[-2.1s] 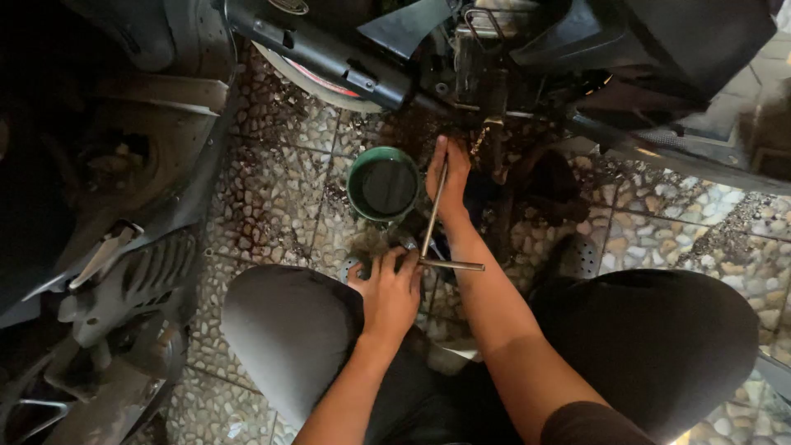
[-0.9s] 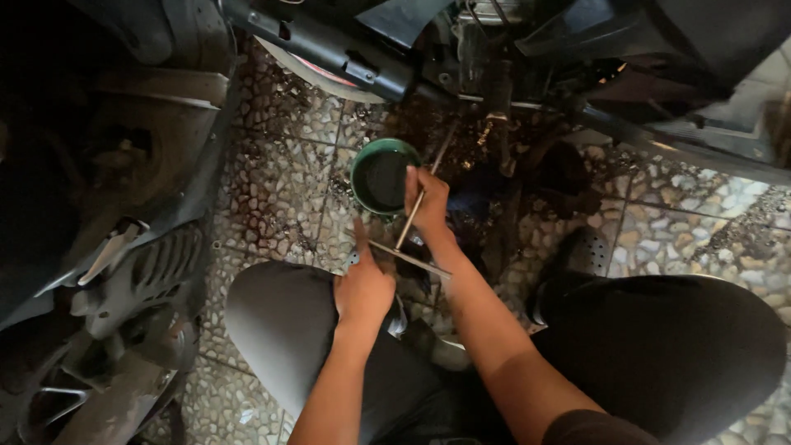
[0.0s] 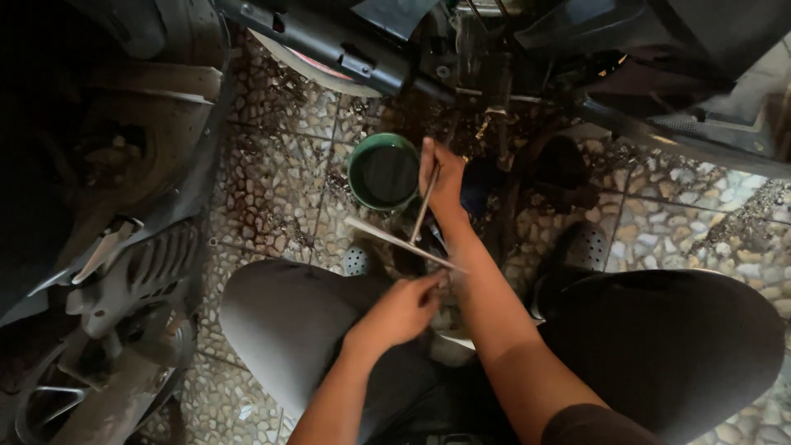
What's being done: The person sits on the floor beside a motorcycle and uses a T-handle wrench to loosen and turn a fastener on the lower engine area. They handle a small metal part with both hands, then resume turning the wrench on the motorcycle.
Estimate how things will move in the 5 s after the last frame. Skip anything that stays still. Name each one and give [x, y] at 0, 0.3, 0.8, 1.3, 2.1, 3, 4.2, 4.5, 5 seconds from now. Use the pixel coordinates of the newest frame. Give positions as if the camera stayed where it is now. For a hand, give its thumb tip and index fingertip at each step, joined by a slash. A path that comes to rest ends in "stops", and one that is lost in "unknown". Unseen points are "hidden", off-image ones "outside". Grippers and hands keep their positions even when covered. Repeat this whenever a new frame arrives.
metal T-handle wrench: [424, 208] [424, 212] [423, 210] [434, 211] [434, 224] [433, 225] [413, 213] [417, 207] [434, 205]
left hand: [435, 298]/[446, 272] [407, 268]/[381, 212] [442, 292]/[450, 248] [442, 298]/[448, 275] [459, 312]/[463, 281] [457, 316]/[461, 282] [417, 256]/[437, 278] [420, 255]/[440, 269] [419, 252]/[442, 270]
right hand: [427, 141]/[430, 166] [426, 143]/[428, 165] [429, 140]/[431, 159] [439, 132]/[439, 152] [446, 127]/[444, 150] [448, 120]/[444, 141] [446, 129]/[468, 117] [464, 115]/[457, 106] [472, 89]/[461, 85]

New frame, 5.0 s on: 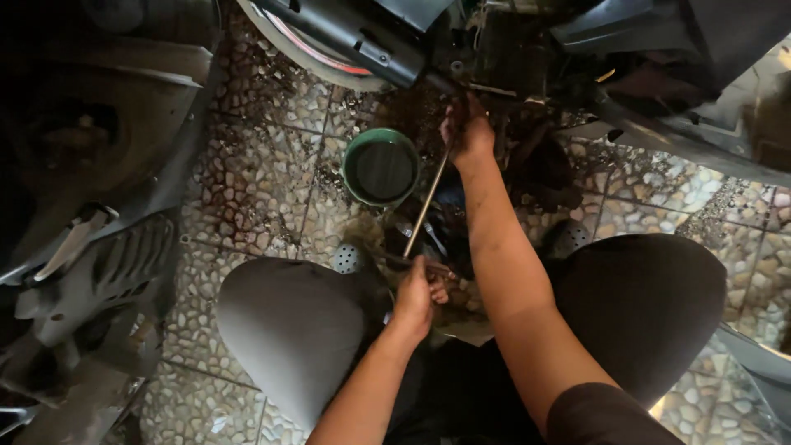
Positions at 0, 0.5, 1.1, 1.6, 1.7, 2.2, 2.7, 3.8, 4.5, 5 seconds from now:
metal T-handle wrench: [425, 210] [432, 208] [429, 210] [453, 223] [457, 224] [447, 263] [473, 264] stops
small metal bolt: hidden hidden hidden hidden hidden hidden hidden [411, 129] [394, 72] [399, 64]
left hand: [423, 257]/[447, 275] [429, 253]/[447, 266] [429, 252]/[448, 262] [450, 247]/[451, 253] [449, 242]/[449, 251] [487, 243]/[487, 250] [470, 189]/[469, 191] [404, 129]/[402, 120] [372, 78]/[364, 57] [379, 70]/[377, 51]
right hand: [475, 99]/[464, 93] [486, 93]/[469, 95] [481, 112]/[471, 119] [474, 207]/[462, 217] [492, 207]/[479, 215] [532, 163]/[511, 169] [494, 177]/[490, 179] [422, 130]/[421, 130] [423, 88]/[426, 62] [425, 75]/[427, 54]

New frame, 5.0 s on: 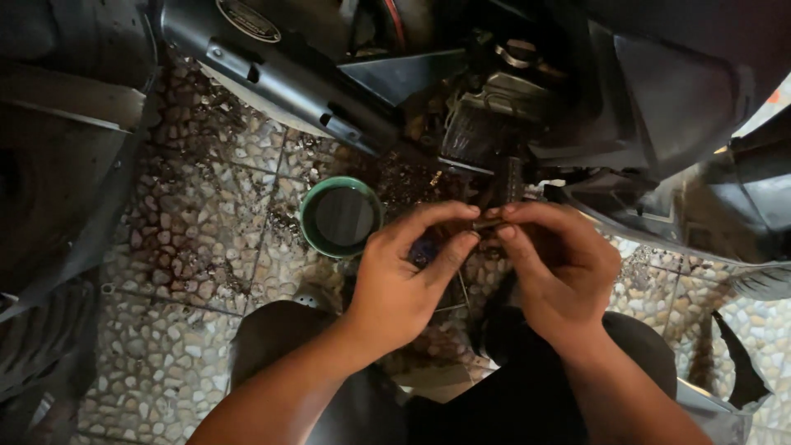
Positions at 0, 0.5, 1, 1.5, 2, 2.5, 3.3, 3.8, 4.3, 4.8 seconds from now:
small metal bolt: [487, 224] [458, 239] [457, 246] [457, 248] [451, 278] [450, 277] [505, 220] [475, 207] [466, 218] [470, 232]
left hand: [473, 240]/[469, 214] [447, 251]/[448, 228] [447, 260]/[445, 235] [447, 265]/[446, 239] [438, 288]/[445, 270] [437, 287]/[440, 263] [382, 179]/[436, 167] [469, 225]/[471, 196] [461, 234]/[464, 231] [471, 277]/[487, 261]
right hand: [507, 229]/[513, 210] [471, 245]/[482, 231] [467, 254]/[475, 235] [470, 256]/[475, 236] [459, 293]/[454, 283] [460, 293]/[458, 288] [527, 213]/[523, 192] [493, 213]/[487, 183] [475, 231]/[482, 208] [489, 229]/[480, 214]

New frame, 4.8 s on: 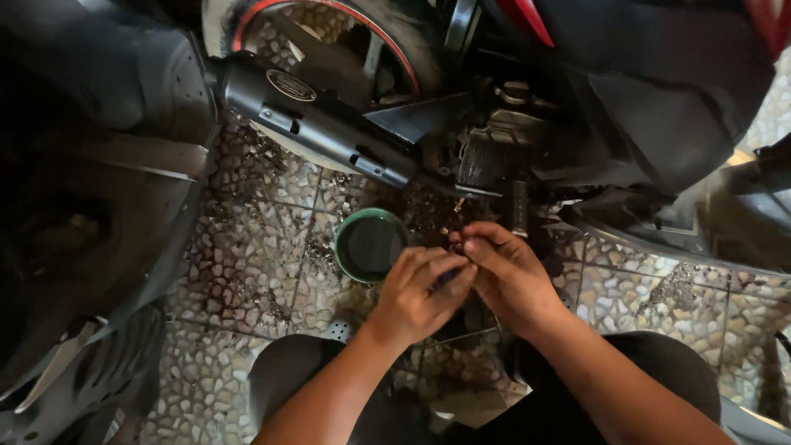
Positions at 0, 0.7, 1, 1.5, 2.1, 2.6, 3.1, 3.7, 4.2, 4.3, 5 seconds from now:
small metal bolt: [459, 247] [464, 266] [466, 275] [470, 289] [474, 267] [472, 270] [459, 284] [447, 292] [454, 287] stops
left hand: [461, 287]/[472, 271] [375, 259]/[389, 264] [381, 264]/[393, 263] [455, 288]/[453, 278] [468, 284]/[463, 261] [457, 277]/[452, 258] [446, 274]/[448, 261] [432, 292]/[428, 284] [441, 298]/[429, 283] [440, 300]/[428, 283] [434, 298]/[427, 281]
right hand: [477, 245]/[468, 231] [447, 287]/[434, 277] [459, 288]/[445, 267] [493, 285]/[482, 251] [490, 272]/[494, 253] [480, 288]/[493, 266] [467, 296]/[468, 302] [456, 301]/[473, 293] [469, 288]/[490, 282] [468, 288]/[489, 281] [465, 294]/[484, 276]

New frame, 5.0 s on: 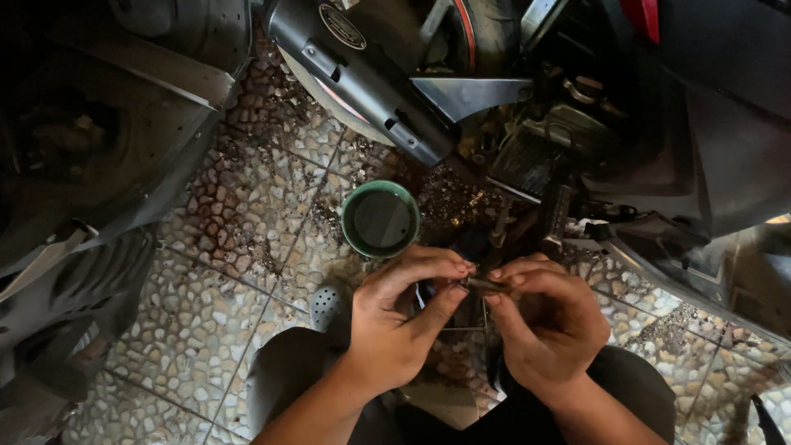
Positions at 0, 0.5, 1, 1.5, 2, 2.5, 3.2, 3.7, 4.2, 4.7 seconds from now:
left hand: [461, 291]/[460, 272] [460, 296]/[456, 279] [461, 294]/[457, 279] [463, 298]/[457, 279] [465, 299]/[460, 280] [465, 301]/[475, 296] [487, 330]/[489, 317] [471, 302]/[463, 285] [471, 303]/[463, 286] [470, 295]/[457, 274]
right hand: [492, 293]/[520, 279] [498, 291]/[518, 281] [512, 288]/[513, 274] [509, 286]/[514, 272] [505, 289]/[514, 274] [503, 289]/[515, 278] [508, 294]/[516, 281] [502, 289]/[519, 266] [502, 288]/[518, 259] [505, 285]/[522, 252]

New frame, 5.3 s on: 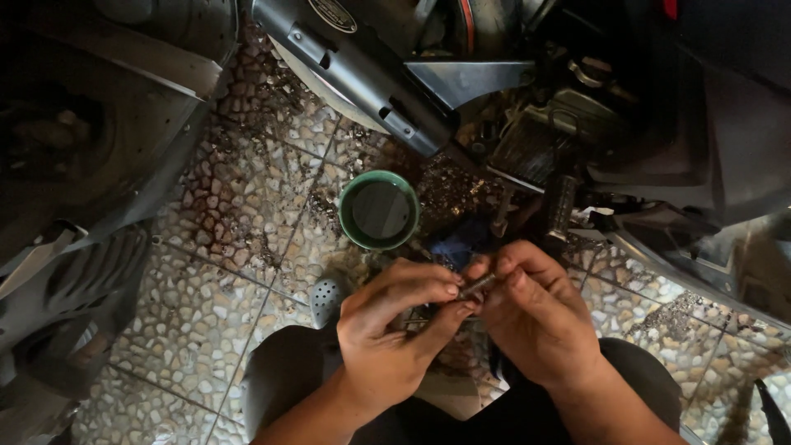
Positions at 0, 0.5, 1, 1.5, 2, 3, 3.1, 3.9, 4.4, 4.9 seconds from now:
small metal bolt: [477, 286] [501, 342] [505, 345] [478, 281] [512, 246] [453, 237] [454, 244] [465, 256] [482, 264] [472, 275]
left hand: [466, 306]/[449, 290] [484, 365]/[476, 361] [488, 378]/[490, 370] [464, 303]/[451, 280] [394, 225]/[417, 241] [442, 245]/[441, 219] [440, 240]/[440, 217] [448, 257]/[439, 222] [462, 281]/[453, 269] [472, 287]/[466, 273]
right hand: [523, 276]/[505, 266] [528, 324]/[521, 332] [529, 317]/[520, 325] [503, 277]/[504, 262] [535, 242]/[554, 238] [466, 261]/[481, 252] [465, 268]/[480, 261] [462, 262]/[469, 247] [478, 269]/[506, 258] [464, 275]/[483, 263]

